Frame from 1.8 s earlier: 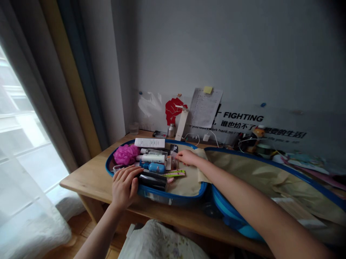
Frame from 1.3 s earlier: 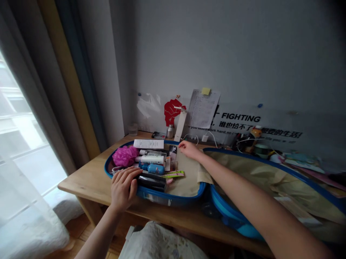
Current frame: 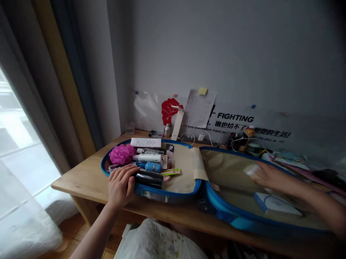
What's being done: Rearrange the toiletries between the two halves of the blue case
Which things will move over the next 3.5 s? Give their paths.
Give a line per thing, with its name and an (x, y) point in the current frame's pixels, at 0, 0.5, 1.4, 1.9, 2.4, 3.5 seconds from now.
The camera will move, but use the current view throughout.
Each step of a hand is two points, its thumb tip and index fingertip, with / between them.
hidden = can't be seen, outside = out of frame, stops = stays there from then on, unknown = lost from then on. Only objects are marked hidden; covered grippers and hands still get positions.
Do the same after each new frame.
pack of cotton swabs: (218, 177) (172, 157) (172, 162) stops
white and blue flat box: (276, 205) (276, 205) (276, 205) (268, 198) (264, 194) (169, 151)

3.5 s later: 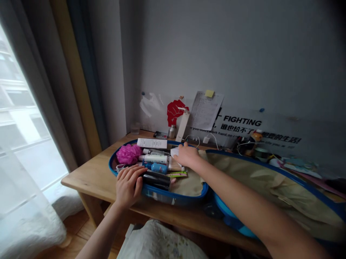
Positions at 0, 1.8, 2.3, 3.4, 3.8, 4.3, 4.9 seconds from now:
blue hard-shell case: (209, 181) (209, 181) (209, 181) (156, 170) stops
white and blue flat box: (178, 153) (135, 152) stops
long white carton: (152, 143) (152, 143) (152, 143) (152, 143) (152, 143) (152, 143) (123, 136)
left hand: (140, 176)/(147, 170) (173, 192)/(177, 182) (182, 196)/(182, 194) (121, 174)/(121, 175) (120, 175)/(121, 175) (123, 165)/(126, 169) (125, 139)/(129, 131)
right hand: (174, 155)/(179, 148) (283, 224)/(272, 213) unknown

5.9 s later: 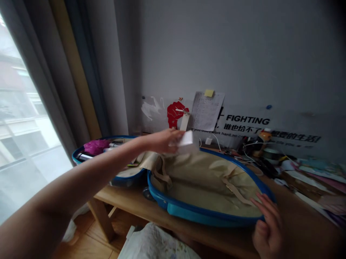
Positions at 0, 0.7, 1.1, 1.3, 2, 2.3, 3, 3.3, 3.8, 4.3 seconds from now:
white and blue flat box: (130, 155) (130, 155) (130, 155) (130, 155) (130, 155) (143, 155) (201, 158) (236, 185) (232, 196) (230, 198)
long white carton: (177, 142) (192, 187) (192, 189) (193, 191) (186, 189) stops
left hand: (173, 148)/(183, 134) (192, 191)/(203, 177) (192, 194)/(202, 180) (194, 195)/(201, 183) unknown

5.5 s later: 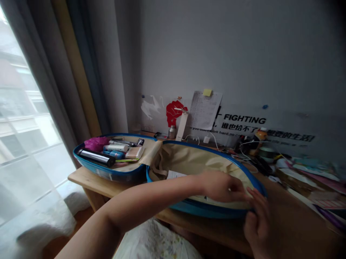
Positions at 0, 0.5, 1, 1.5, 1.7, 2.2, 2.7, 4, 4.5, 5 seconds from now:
pack of cotton swabs: (135, 153) (135, 153) (135, 153) (135, 153) (135, 152) (136, 150) (192, 158) (220, 193) stops
glossy black cylindrical case: (97, 158) (97, 158) (97, 158) (97, 158) (97, 158) (97, 158) (97, 158) (97, 158) (123, 160) (157, 164)

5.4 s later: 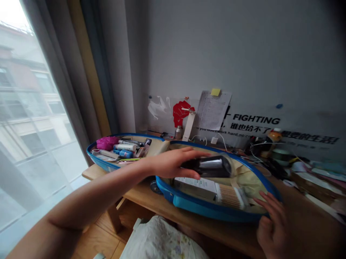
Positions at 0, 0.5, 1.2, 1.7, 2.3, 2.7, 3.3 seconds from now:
glossy black cylindrical case: (205, 167) (202, 184) (203, 183) (199, 190) (200, 194) (199, 193) (196, 192)
left hand: (200, 179)/(209, 155) (203, 196)/(208, 177) (201, 194)/(203, 175) (200, 199)/(201, 183) (194, 197)/(198, 188) (191, 196)/(194, 184) (168, 151)/(172, 149)

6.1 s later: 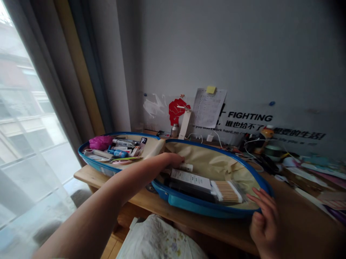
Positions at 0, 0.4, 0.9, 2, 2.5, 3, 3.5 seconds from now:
clear bottle with white cap: (123, 143) (123, 143) (123, 143) (125, 143) (162, 132) (184, 147) (185, 144)

